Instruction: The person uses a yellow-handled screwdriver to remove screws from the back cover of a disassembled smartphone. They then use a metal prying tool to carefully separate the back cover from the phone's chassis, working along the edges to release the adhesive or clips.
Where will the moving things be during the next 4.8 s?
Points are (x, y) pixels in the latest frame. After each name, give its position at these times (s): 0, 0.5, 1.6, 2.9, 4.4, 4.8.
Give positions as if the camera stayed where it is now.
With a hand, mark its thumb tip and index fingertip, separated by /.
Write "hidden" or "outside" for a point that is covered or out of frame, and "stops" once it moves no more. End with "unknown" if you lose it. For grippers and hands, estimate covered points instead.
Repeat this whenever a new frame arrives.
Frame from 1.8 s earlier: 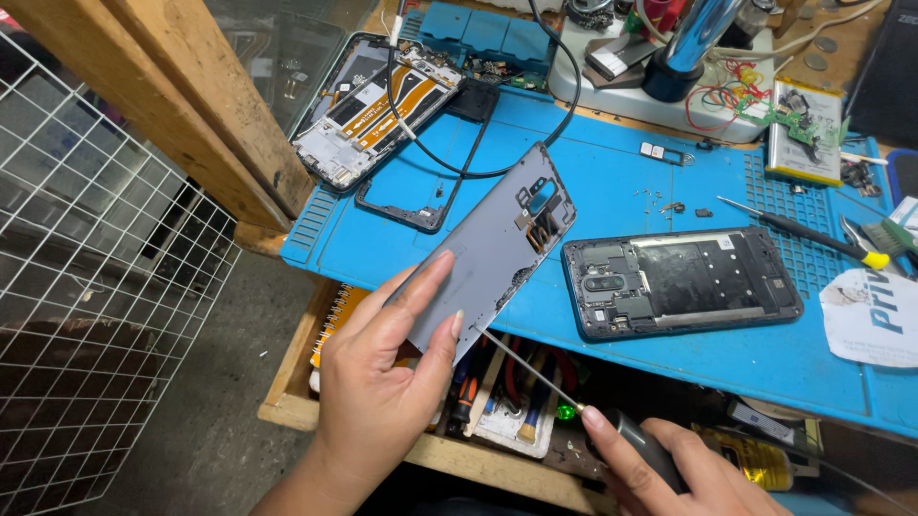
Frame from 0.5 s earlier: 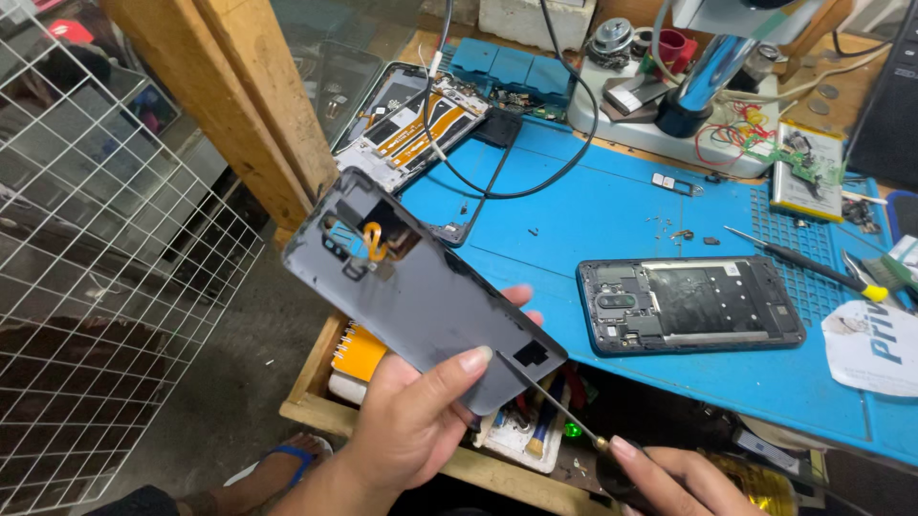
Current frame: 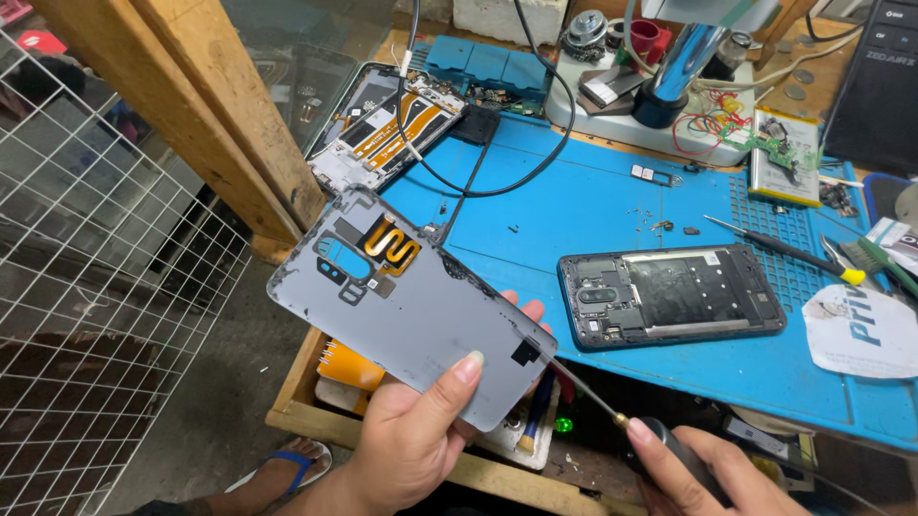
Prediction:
gray phone back cover: (412, 308) (409, 306) (421, 313) (408, 308) (436, 346) (441, 348)
black-handled tool with long metal shaft: (622, 421) (628, 414) (617, 424) (635, 434) (605, 433) (614, 427)
left hand: (473, 360)/(505, 301) (472, 359)/(506, 301) (483, 368)/(513, 309) (470, 359)/(499, 301) (455, 378)/(477, 271) (466, 380)/(496, 294)
right hand: (663, 496)/(640, 435) (674, 496)/(648, 437) (662, 498)/(634, 438) (666, 502)/(654, 453) (634, 486)/(617, 441) (635, 475)/(631, 438)

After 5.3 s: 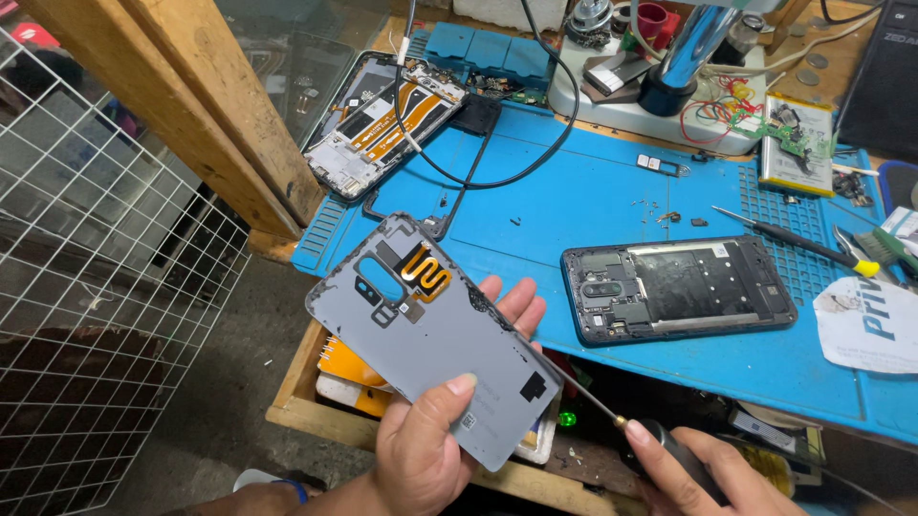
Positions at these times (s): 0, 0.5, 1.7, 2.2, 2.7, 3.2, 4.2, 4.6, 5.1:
gray phone back cover: (433, 341) (416, 329) (469, 292) stops
black-handled tool with long metal shaft: (621, 423) (651, 425) (606, 423) (602, 429) (607, 427) (602, 430) stops
left hand: (461, 372)/(486, 285) (450, 359)/(469, 278) (461, 326)/(453, 233) (460, 327)/(452, 225) (461, 326)/(454, 227) (461, 330)/(455, 226) (463, 334)/(461, 230) (465, 333)/(462, 227) (460, 330)/(449, 227)
right hand: (650, 482)/(637, 433) (663, 482)/(666, 433) (658, 489)/(623, 437) (649, 494)/(618, 440) (650, 500)/(620, 447) (661, 496)/(628, 448) (643, 494)/(618, 451) (648, 501)/(616, 458) (656, 504)/(618, 455)

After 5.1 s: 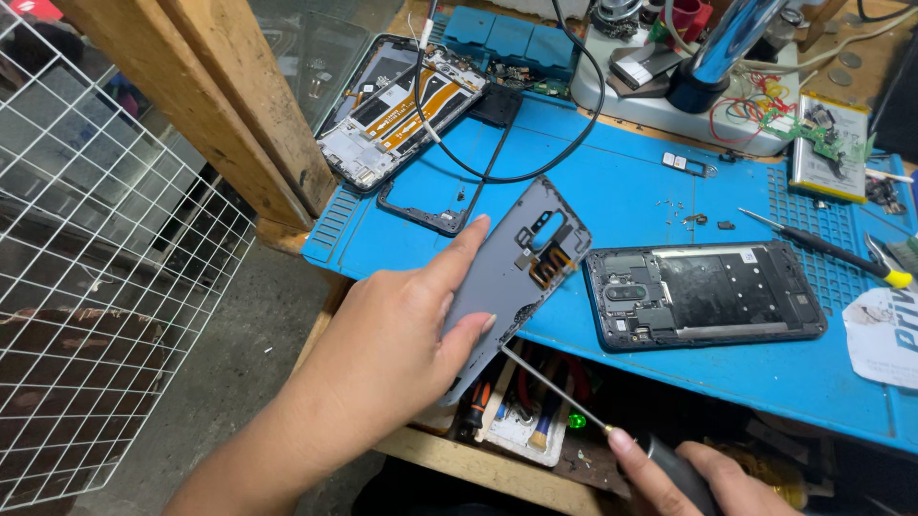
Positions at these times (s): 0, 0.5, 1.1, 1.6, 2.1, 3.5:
gray phone back cover: (505, 287) (504, 286) (499, 288) (499, 288) (494, 289) (511, 325)
black-handled tool with long metal shaft: (610, 430) (612, 428) (611, 430) (615, 429) (625, 421) (664, 425)
left hand: (489, 322)/(482, 214) (485, 324)/(482, 216) (484, 323)/(480, 218) (483, 325)/(480, 219) (483, 324)/(480, 217) (509, 346)/(502, 278)
right hand: (666, 502)/(631, 452) (650, 499)/(625, 444) (656, 497)/(625, 448) (653, 492)/(631, 443) (662, 493)/(639, 439) (689, 482)/(681, 437)

